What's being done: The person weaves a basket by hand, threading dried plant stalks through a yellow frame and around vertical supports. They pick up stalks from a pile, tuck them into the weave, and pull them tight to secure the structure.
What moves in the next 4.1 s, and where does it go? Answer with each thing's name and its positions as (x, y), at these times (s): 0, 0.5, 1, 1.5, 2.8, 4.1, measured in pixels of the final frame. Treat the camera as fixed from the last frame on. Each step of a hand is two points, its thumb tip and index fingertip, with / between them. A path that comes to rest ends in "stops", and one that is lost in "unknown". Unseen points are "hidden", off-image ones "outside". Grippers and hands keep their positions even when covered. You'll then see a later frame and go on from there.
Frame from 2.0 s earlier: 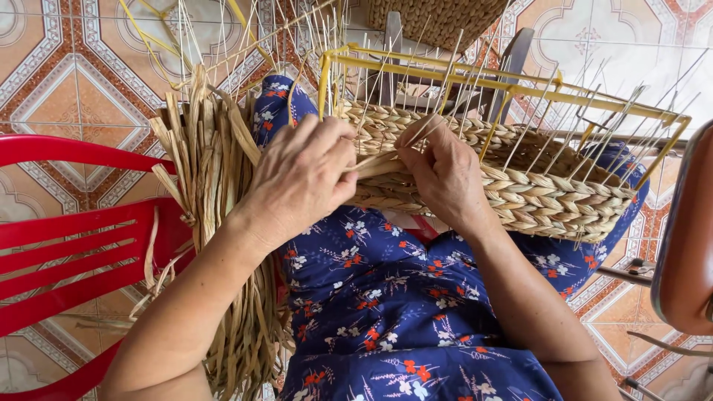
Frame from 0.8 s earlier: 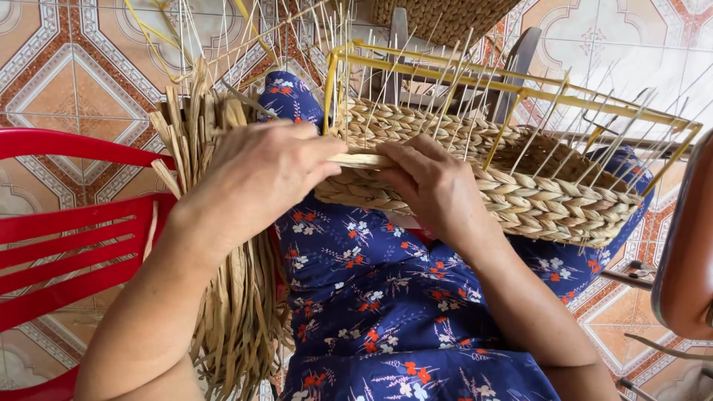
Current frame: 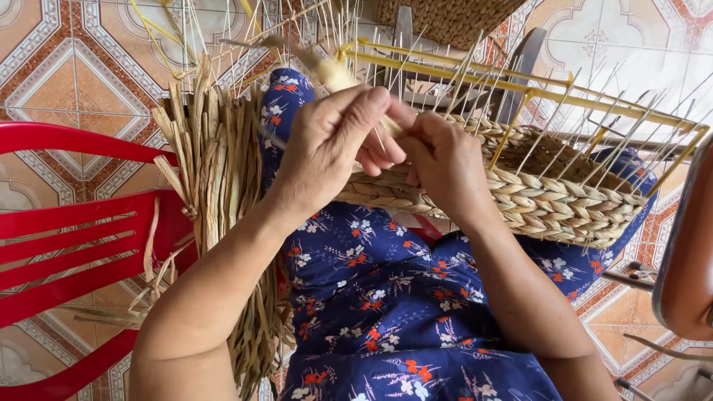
partly woven basket with yellow frame: (504, 159) (502, 156) (501, 154) (502, 158) (499, 161) (474, 163)
wide pale dried stalk: (340, 80) (348, 148) (228, 161) (342, 161) (351, 168) (307, 183)
tan dried stalk with thin tail: (271, 137) (346, 169) (240, 86) hidden (224, 136) (283, 135)
left hand: (375, 97)/(404, 118) (331, 145)/(315, 135) (363, 193)/(347, 156) (327, 169)/(323, 156) (349, 153)/(330, 104) (212, 166)/(199, 166)
right hand: (408, 139)/(407, 134) (392, 144)/(398, 138) (393, 141)/(399, 135) (370, 172)/(367, 144) (375, 147)/(370, 135) (462, 148)/(455, 141)

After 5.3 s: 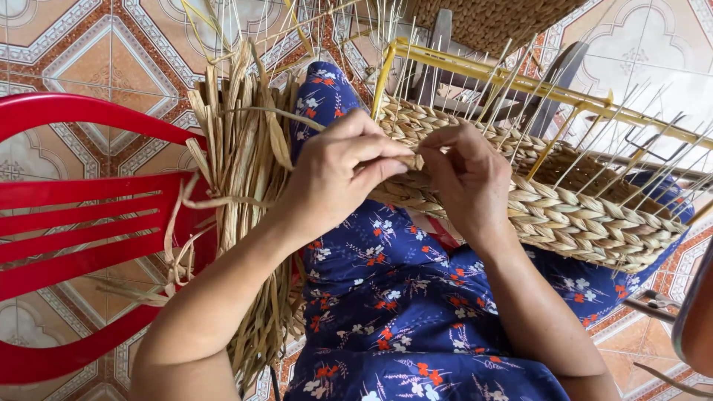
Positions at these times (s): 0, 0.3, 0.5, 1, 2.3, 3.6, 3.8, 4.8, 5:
wide pale dried stalk: (278, 139) (291, 136) (292, 135) (290, 139) (369, 196) (320, 118) (334, 106) (371, 145) (314, 144)
tan dried stalk with thin tail: (284, 114) (294, 113) (295, 113) (296, 121) (328, 188) (265, 166) (266, 152) (362, 168) (271, 200)
left hand: (405, 165)/(405, 149) (401, 156)/(409, 139) (404, 156)/(399, 149) (407, 164)/(403, 154) (341, 236)/(319, 211) (385, 136)/(397, 123) (396, 116)/(395, 102) (385, 181)/(347, 154) (383, 174)/(356, 140)
right hand: (427, 150)/(432, 148) (435, 176)/(438, 172) (431, 179)/(433, 174) (422, 192)/(424, 184) (424, 121)/(423, 124) (407, 138)/(412, 128) (419, 136)/(416, 124) (399, 133)/(407, 114) (418, 133)/(410, 132)

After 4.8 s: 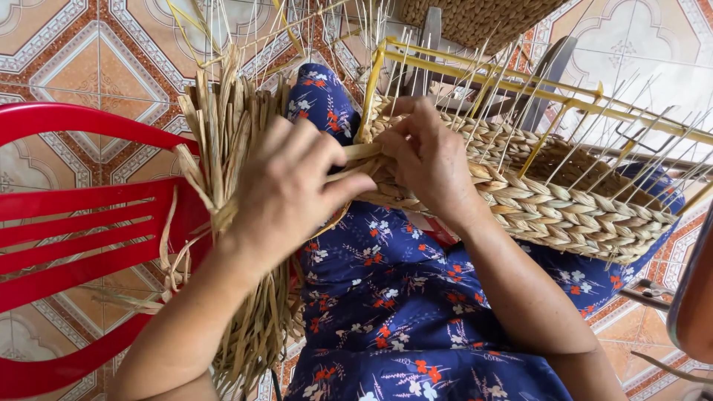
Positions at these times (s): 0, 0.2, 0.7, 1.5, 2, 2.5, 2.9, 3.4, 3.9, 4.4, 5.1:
partly woven basket with yellow frame: (519, 167) (521, 166) (508, 168) (523, 176) (521, 174) (523, 171) (523, 167) (526, 166) (520, 170) (506, 177) (505, 173)
wide pale dried stalk: (354, 154) (295, 155) (296, 164) (360, 162) (322, 179) (319, 172) (319, 172) (319, 172) (319, 172) (319, 172) (205, 157)
tan dried stalk with thin tail: (351, 173) (258, 208) (309, 187) (301, 55) (404, 60) (364, 73) (352, 66) (353, 72) (261, 133) (261, 130) (254, 92)
left hand: (373, 187)/(334, 161) (372, 179)/(343, 146) (282, 205)/(276, 223) (350, 148)/(347, 147) (359, 114)/(377, 99) (334, 118)/(334, 106) (313, 93)/(327, 105) (311, 108)/(316, 118) (168, 110)/(175, 113) (348, 225)/(328, 183) (321, 148)/(323, 143)
right hand: (386, 137)/(394, 117) (405, 137)/(396, 136) (358, 176)/(354, 153) (381, 138)/(396, 123) (368, 132)/(375, 133) (467, 171)/(455, 164) (487, 172)/(477, 169) (484, 173)/(474, 170) (477, 172)/(466, 170) (321, 132)/(315, 108) (317, 117)/(328, 120)

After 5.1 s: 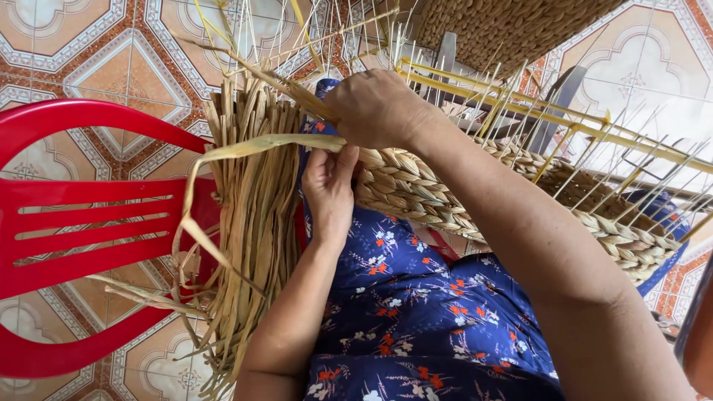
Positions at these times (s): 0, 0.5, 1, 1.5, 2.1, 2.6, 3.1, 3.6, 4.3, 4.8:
wide pale dried stalk: (251, 145) (256, 188) (402, 101) (405, 106) (432, 143) (482, 246) (513, 290) stops
tan dried stalk with thin tail: (290, 89) (301, 91) (351, 130) (358, 128) (354, 129) (345, 130) (406, 205) (435, 174) (548, 181) (538, 160)
left hand: (350, 147)/(352, 143) (348, 132)/(352, 123) (376, 129)/(388, 123) (393, 152)/(398, 130) (377, 140)/(393, 139) (365, 134)/(364, 122) (378, 149)/(390, 134) (387, 149)/(378, 130) (403, 155)/(406, 137) (402, 154)/(413, 140)
right hand: (347, 118)/(357, 121) (351, 154)/(350, 138) (416, 128)/(417, 95) (403, 136)/(399, 120) (439, 186)/(417, 168) (599, 310)/(572, 304) (510, 228)/(494, 208) (381, 168)/(392, 142) outside (563, 150)/(553, 133)

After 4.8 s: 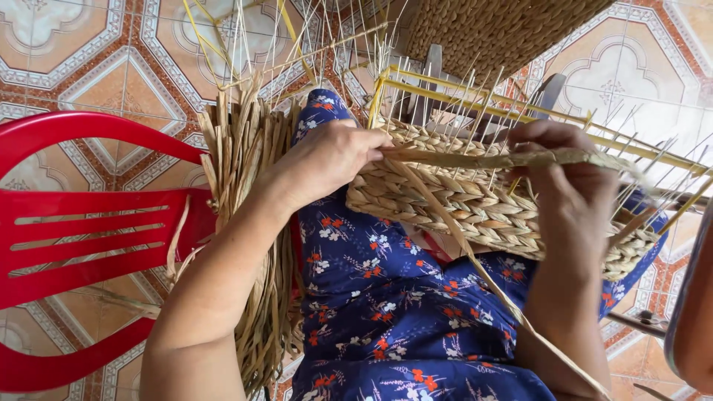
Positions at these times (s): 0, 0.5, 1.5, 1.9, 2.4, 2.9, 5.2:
partly woven basket with yellow frame: (508, 182) (511, 180) (510, 179) (512, 175) (521, 180) (524, 179) hidden
wide pale dried stalk: (496, 290) (496, 290) (496, 290) (438, 317) (556, 125) (463, 59) hidden
tan dried stalk with thin tail: (513, 159) (493, 157) (531, 203) (518, 180) (518, 180) (518, 180) hidden
left hand: (382, 158)/(392, 143) (370, 149)/(369, 139) (389, 149)/(402, 140) (387, 137)/(393, 132) (403, 146)/(398, 141) (400, 134)/(403, 134) unknown
right hand: (536, 148)/(526, 133) (408, 159)/(397, 133) (411, 173)/(411, 161) (410, 212)/(391, 181) (475, 151)/(463, 122) (435, 149)/(431, 151) outside

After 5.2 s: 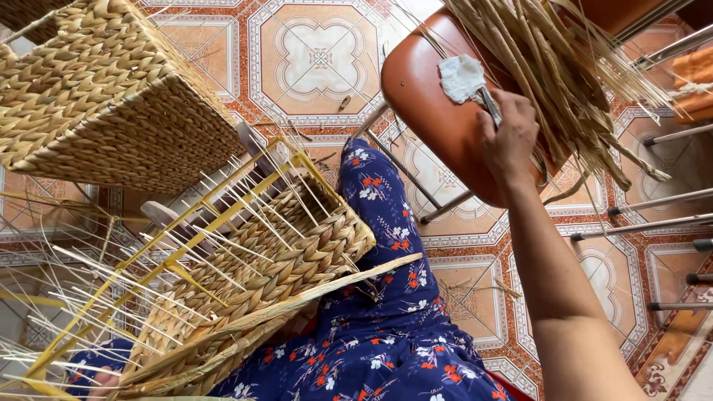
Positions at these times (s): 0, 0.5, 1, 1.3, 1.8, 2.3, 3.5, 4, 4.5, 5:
partly woven basket with yellow frame: hidden hidden (234, 289) (233, 284) (232, 283) hidden (193, 331) stops
wide pale dried stalk: hidden hidden (300, 302) (296, 300) (292, 298) (275, 295) stops
small white cloth: (460, 78) (442, 83) (438, 88) (438, 88) (438, 88) (438, 88) hidden hidden hidden hidden
thin pale support stick: hidden hidden (458, 65) (487, 69) (529, 80) (386, 169) outside outside outside (132, 288)
right hand: (482, 114)/(498, 92) (443, 113)/(447, 90) (484, 83)/(492, 82) (510, 57)/(511, 58) (541, 19)/(539, 19) (394, 153)/(387, 148) outside/(227, 389) outside outside (169, 334)/(163, 338)

